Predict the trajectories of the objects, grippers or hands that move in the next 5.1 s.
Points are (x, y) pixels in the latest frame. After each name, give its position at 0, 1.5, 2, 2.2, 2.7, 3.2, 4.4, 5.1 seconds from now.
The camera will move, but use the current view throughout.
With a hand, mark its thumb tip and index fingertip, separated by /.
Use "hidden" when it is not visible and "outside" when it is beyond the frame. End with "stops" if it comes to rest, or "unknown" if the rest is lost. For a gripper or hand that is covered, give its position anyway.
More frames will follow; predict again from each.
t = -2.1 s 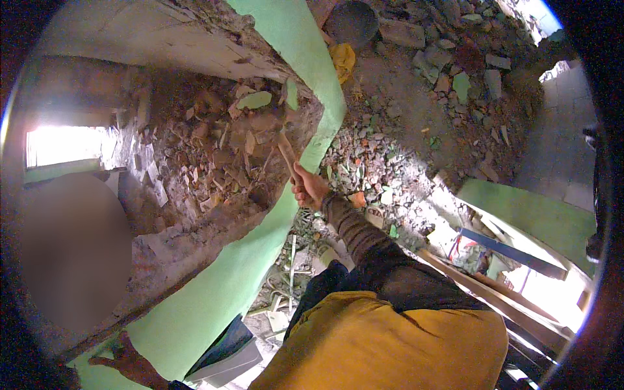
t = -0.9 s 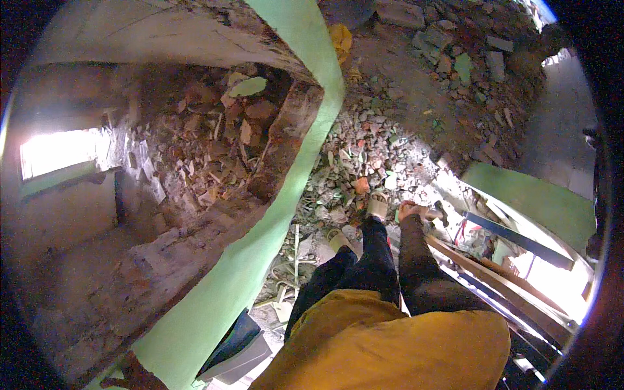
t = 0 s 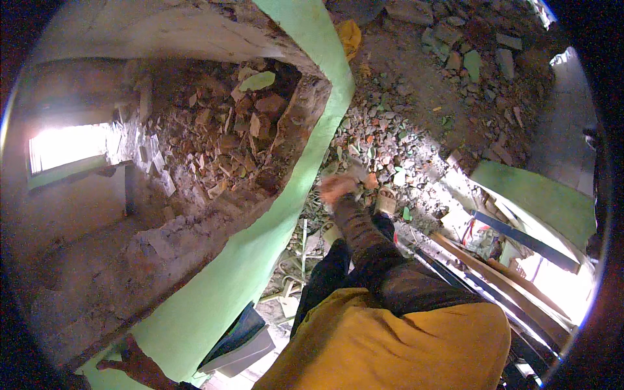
hammer with wooden handle: (351, 174) (330, 141) (433, 219) (360, 200) (422, 220) (305, 189) (404, 205) (420, 213)
left hand: (124, 345)/(98, 360) (126, 343)/(104, 353) (124, 341)/(102, 350) (128, 341)/(104, 347) (128, 339)/(97, 355) (137, 342)/(105, 361) (146, 339)/(113, 362) (145, 334)/(111, 366)
right hand: (343, 167)/(339, 177) (335, 148)/(335, 165) (422, 204)/(417, 208) (344, 187)/(342, 195) (412, 208)/(405, 213) (318, 206)/(319, 218) (375, 180)/(367, 185) (388, 190)/(383, 196)

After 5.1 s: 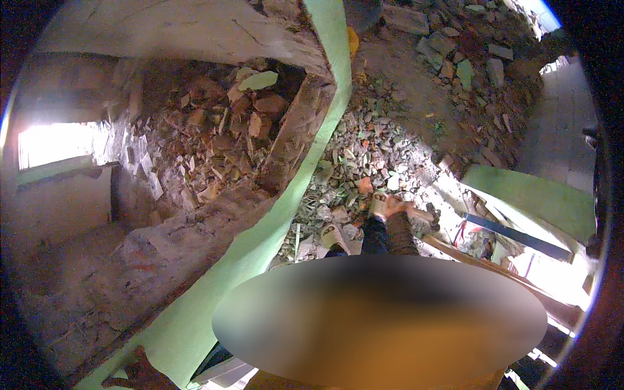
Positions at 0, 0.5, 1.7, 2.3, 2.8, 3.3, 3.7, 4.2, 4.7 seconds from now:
hammer with wooden handle: (419, 214) (369, 188) (313, 168) (386, 206) (422, 214) (322, 173) (421, 215) (429, 217) (305, 167)
left hand: (142, 346)/(107, 382) (140, 346)/(109, 384) (138, 345)/(107, 383) (142, 350)/(108, 381) (140, 345)/(106, 377) (141, 347)/(105, 370) (135, 348)/(104, 371) (133, 348)/(100, 367) (135, 352)/(104, 374)
right hand: (388, 192)/(383, 197) (375, 192)/(375, 203) (311, 172)/(312, 182) (352, 180)/(348, 185) (417, 207)/(412, 213) (320, 174)/(326, 188) (415, 216)/(414, 220) (434, 224)/(430, 227) (304, 178)/(306, 181)

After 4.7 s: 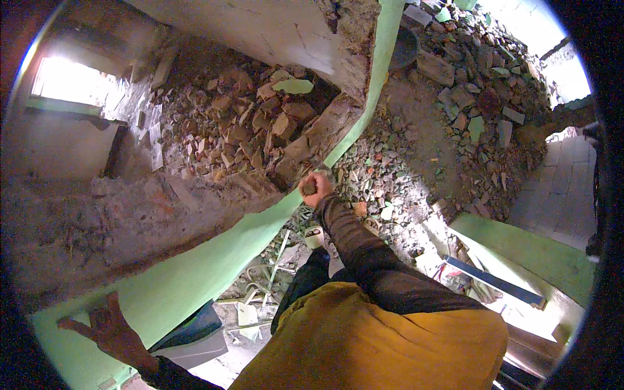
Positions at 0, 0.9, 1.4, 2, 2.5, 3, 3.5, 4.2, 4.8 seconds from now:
hammer with wooden handle: (318, 174) (323, 148) (398, 226) (412, 218) (288, 134) (414, 231) (384, 193) (363, 171) (338, 159)
left hand: (111, 301)/(66, 316) (108, 300)/(66, 319) (101, 297)/(63, 318) (109, 290)/(62, 317) (111, 295)/(62, 325) (109, 287)/(59, 317) (109, 292)/(58, 321) (105, 288)/(56, 312) (97, 301)/(62, 314)
right hand: (315, 183)/(316, 186) (325, 164)/(325, 173) (374, 194)/(372, 199) (406, 208)/(403, 211) (294, 149)/(293, 158) (399, 207)/(394, 207) (386, 195)/(387, 203) (364, 176)/(365, 185) (327, 159)/(324, 167)

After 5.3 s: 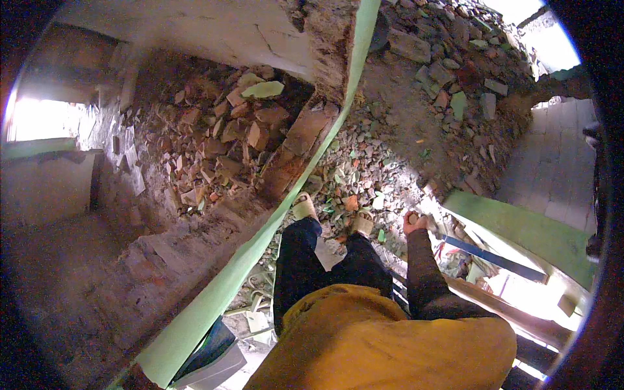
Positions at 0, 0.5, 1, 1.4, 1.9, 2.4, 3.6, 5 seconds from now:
hammer with wooden handle: (425, 220) (348, 179) (373, 188) (394, 183) (355, 145) (431, 212) (326, 120) (374, 162)
left hand: (118, 359)/(90, 383) (121, 361)/(94, 389) (121, 355)/(93, 387) (124, 354)/(94, 388) (129, 365)/outside (122, 370)/outside (131, 365)/(101, 375) (123, 358)/outside
right hand: (423, 212)/(418, 211) (352, 183)/(357, 193) (356, 169)/(351, 172) (397, 192)/(395, 198) (346, 139)/(346, 146) (431, 208)/(425, 210) (324, 121)/(318, 128) (347, 136)/(344, 144)

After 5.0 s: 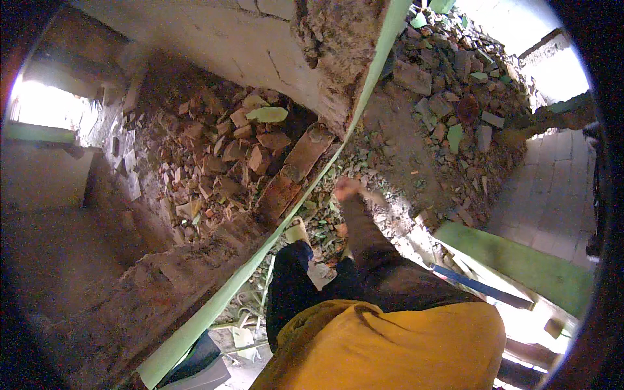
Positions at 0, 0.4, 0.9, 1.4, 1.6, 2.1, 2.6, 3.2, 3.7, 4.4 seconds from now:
hammer with wooden handle: (369, 194) (381, 206) (316, 145) (381, 229) (368, 242) (321, 210) (292, 229) (377, 266) (331, 226) (326, 231)
right hand: (345, 167)/(342, 175) (385, 211)/(387, 218) (312, 147)/(312, 155) (389, 223)/(383, 229) (355, 225)/(347, 224) (331, 222)/(328, 231) (294, 231)/(294, 236) (348, 245)/(345, 248) (334, 239)/(331, 247) (325, 234)/(330, 244)

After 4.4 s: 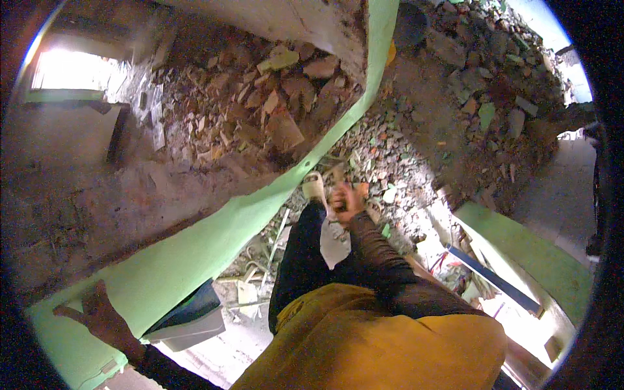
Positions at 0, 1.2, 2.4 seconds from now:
hammer with wooden handle: (339, 178) (357, 183) (437, 233)
left hand: (100, 289)/(61, 304) (103, 291)/(64, 309) (110, 291)/(81, 283)
right hand: (337, 182)/(342, 193) (343, 174)/(343, 178) (432, 238)/(429, 244)

